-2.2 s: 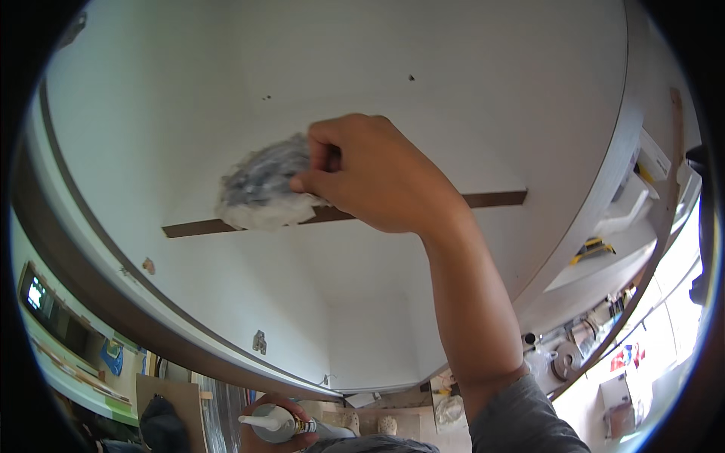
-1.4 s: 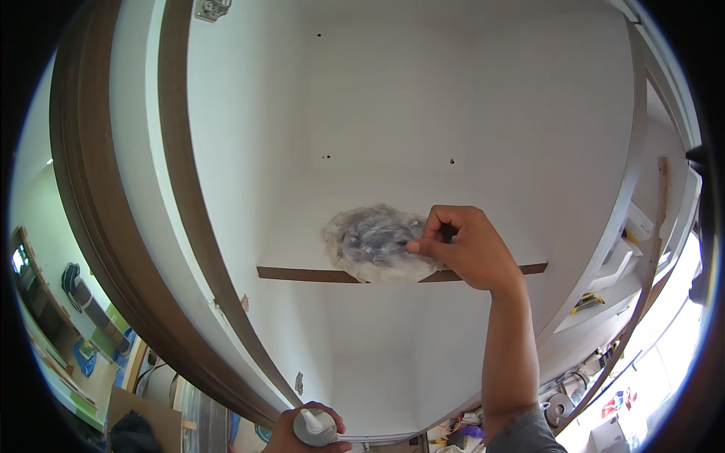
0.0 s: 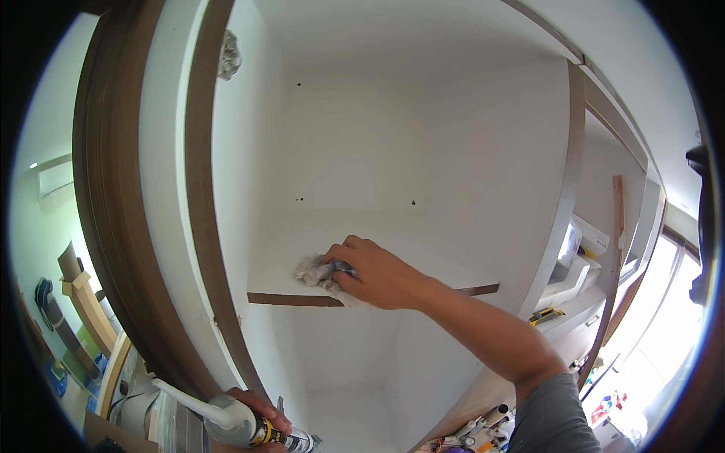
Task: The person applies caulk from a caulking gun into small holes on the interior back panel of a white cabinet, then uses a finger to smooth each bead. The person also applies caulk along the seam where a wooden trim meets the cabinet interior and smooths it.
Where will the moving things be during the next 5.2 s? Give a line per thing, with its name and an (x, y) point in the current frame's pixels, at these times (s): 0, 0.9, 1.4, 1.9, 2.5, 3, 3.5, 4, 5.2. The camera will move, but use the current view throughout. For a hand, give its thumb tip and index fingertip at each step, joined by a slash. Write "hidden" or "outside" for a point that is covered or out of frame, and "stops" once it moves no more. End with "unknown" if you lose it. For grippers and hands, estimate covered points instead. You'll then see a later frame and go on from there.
stained white and grey rag: (328, 276) (423, 237) (458, 224) (437, 252) (490, 274) (406, 259) stops
caulking gun with sealant tube: (256, 429) (246, 401) (255, 401) (250, 398) (259, 401) (267, 407) (390, 326) (422, 356) (416, 357)
left hand: (287, 446)/(258, 408) (274, 420)/(256, 384) (280, 417)/(261, 386) (273, 417)/(253, 378) (284, 409)/(260, 382) (290, 415)/(264, 383) (394, 310)/(388, 273) (420, 345)/(419, 307) (421, 344)/(411, 316)
right hand: (339, 278)/(330, 262) (436, 247)/(422, 235) (466, 223)/(453, 217) (440, 248)/(420, 243) (490, 264)/(467, 271) (429, 255)/(423, 238) (384, 447)/(361, 425) (413, 426)/(399, 426) (429, 417)/(417, 430)

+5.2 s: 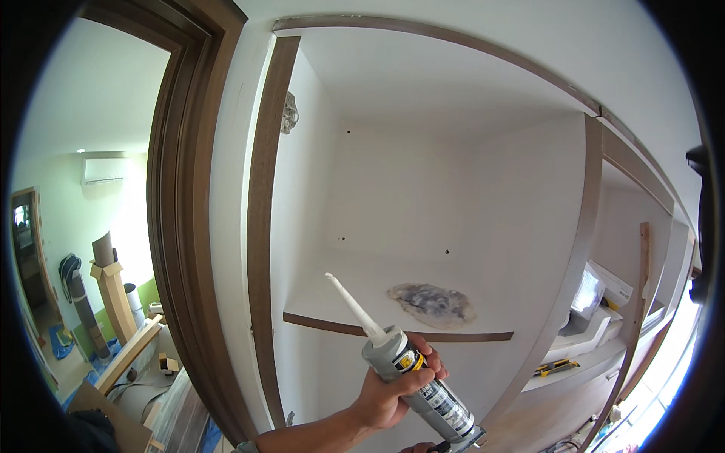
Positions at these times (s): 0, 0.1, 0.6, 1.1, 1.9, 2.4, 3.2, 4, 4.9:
caulking gun with sealant tube: (421, 386) (415, 382) (385, 398) (378, 398) (346, 396) (346, 381) (340, 374) (344, 382) (342, 382)
left hand: (428, 375)/(423, 350) (423, 373)/(419, 350) (413, 408)/(399, 394) (402, 406)/(385, 393) (362, 423)/(359, 405) (365, 406)/(361, 381) (360, 394)/(355, 375) (361, 400)/(357, 388) (363, 397)/(355, 374)
right hand: (429, 451)/outside outside (444, 372)/(449, 328) (403, 362)/(408, 348) (408, 249)/(388, 236) (389, 239)/(363, 245) (381, 249)/(365, 251) (382, 241)/(362, 246) (408, 233)/(397, 238)

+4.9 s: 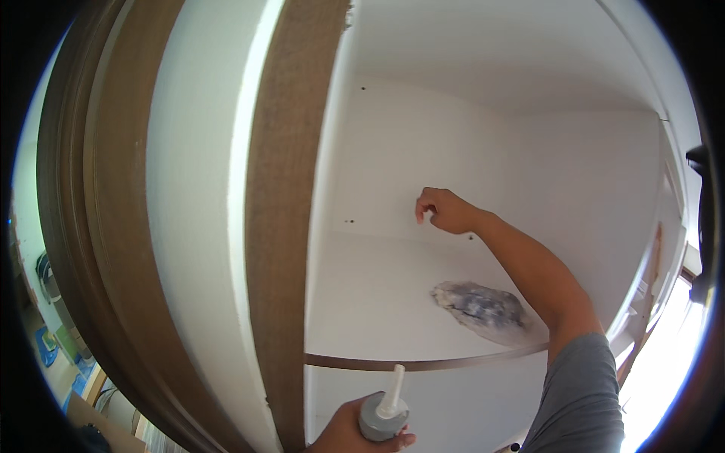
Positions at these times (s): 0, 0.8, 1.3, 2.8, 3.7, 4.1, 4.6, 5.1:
stained white and grey rag: (483, 308) (451, 302) stops
caulking gun with sealant tube: (383, 418) (392, 439) (450, 403) (473, 390) (422, 447) (420, 442) outside (373, 446)
left hand: (415, 434)/(396, 404) (421, 450)/(413, 429) (474, 398)/(460, 360) (500, 367)/(484, 344) (449, 449)/(426, 433) (443, 445)/(422, 429) outside/(397, 450) outside/(389, 435)
right hand: (434, 216)/(421, 223) (475, 320)/(490, 321) outside outside (481, 426)/(487, 403) (475, 414)/(479, 400) (462, 297)/(445, 285) (406, 231)/(407, 236)

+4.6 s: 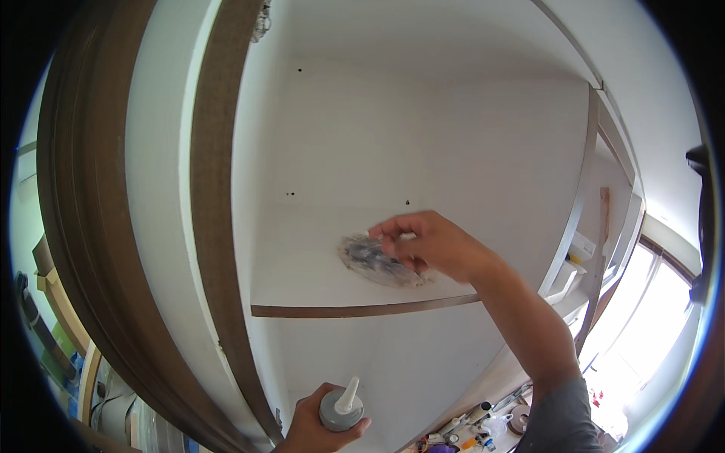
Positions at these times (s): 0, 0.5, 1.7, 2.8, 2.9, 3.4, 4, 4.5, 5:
caulking gun with sealant tube: (341, 412) (331, 400) (327, 396) (332, 394) (332, 394) (323, 395) (323, 392) (325, 386) (320, 391)
left hand: (372, 421)/(353, 404) (357, 413)/(343, 389) (354, 418)/(340, 392) (354, 423)/(342, 399) (353, 426)/(342, 403) (352, 425)/(336, 397) (349, 422)/(334, 399) (349, 419)/(334, 394) (349, 418)/(334, 390)
right hand: (389, 250)/(375, 241) (345, 200)/(346, 205) (314, 197)/(315, 199) (333, 202)/(336, 202) (326, 201)/(330, 201) (350, 195)/(340, 195) (365, 197)/(341, 208) (322, 191)/(297, 200) (366, 198)/(342, 210)

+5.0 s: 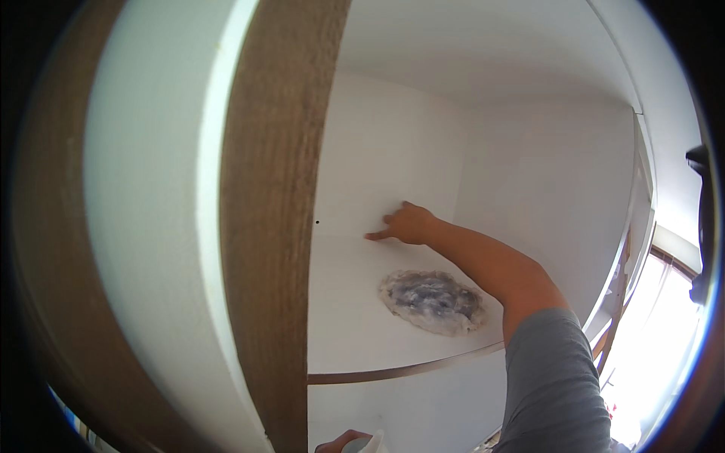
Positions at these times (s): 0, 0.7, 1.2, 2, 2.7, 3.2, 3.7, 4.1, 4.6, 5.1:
caulking gun with sealant tube: (364, 446) (367, 451) outside (460, 414) (462, 412) (446, 409) (425, 419) (416, 434) (424, 435) (408, 427)
left hand: outside/(379, 444) outside/(379, 444) outside/(405, 431) (524, 410)/(508, 379) (508, 409)/(489, 383) (479, 402)/(455, 382) (453, 409)/(431, 393) (446, 435)/(419, 420) (447, 435)/(423, 420) (432, 431)/(409, 414)
right hand: (395, 226)/(369, 239) (453, 316)/(456, 308) (486, 424)/(485, 422) outside outside outside outside (502, 424)/(501, 381) (480, 409)/(488, 386) (486, 353)/(470, 327)

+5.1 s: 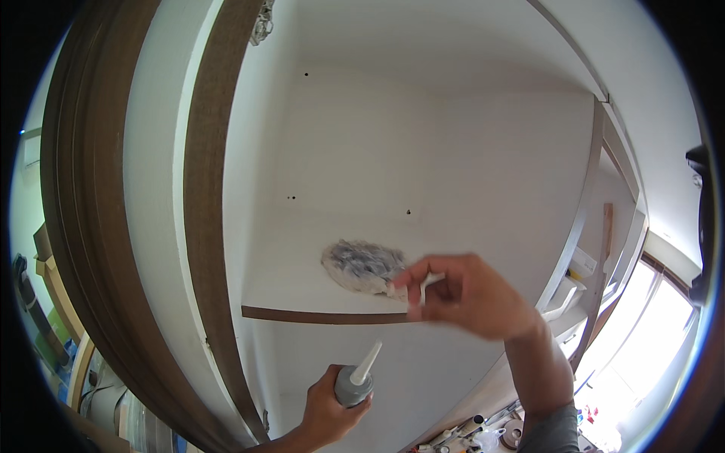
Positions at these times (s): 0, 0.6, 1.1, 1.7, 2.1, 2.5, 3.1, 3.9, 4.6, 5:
caulking gun with sealant tube: (353, 387) (343, 398) (338, 392) (337, 391) (336, 391) (339, 392) (337, 390) (341, 387) (329, 384) (322, 388)
left hand: (376, 395)/(356, 374) (360, 418)/(349, 393) (362, 417)/(350, 390) (360, 418)/(345, 391) (359, 418)/(346, 393) (359, 417)/(344, 392) (358, 417)/(342, 389) (357, 416)/(341, 390) (354, 415)/(339, 388) (350, 409)/(334, 386)
right hand: (407, 312)/(397, 287) (357, 208)/(359, 214) (352, 211)/(354, 214) (333, 209)/(332, 211) (364, 211)/(362, 215) (362, 212)/(361, 215) (338, 204)/(335, 209) (382, 212)/(362, 218) (320, 206)/(300, 213) (377, 210)/(353, 218)

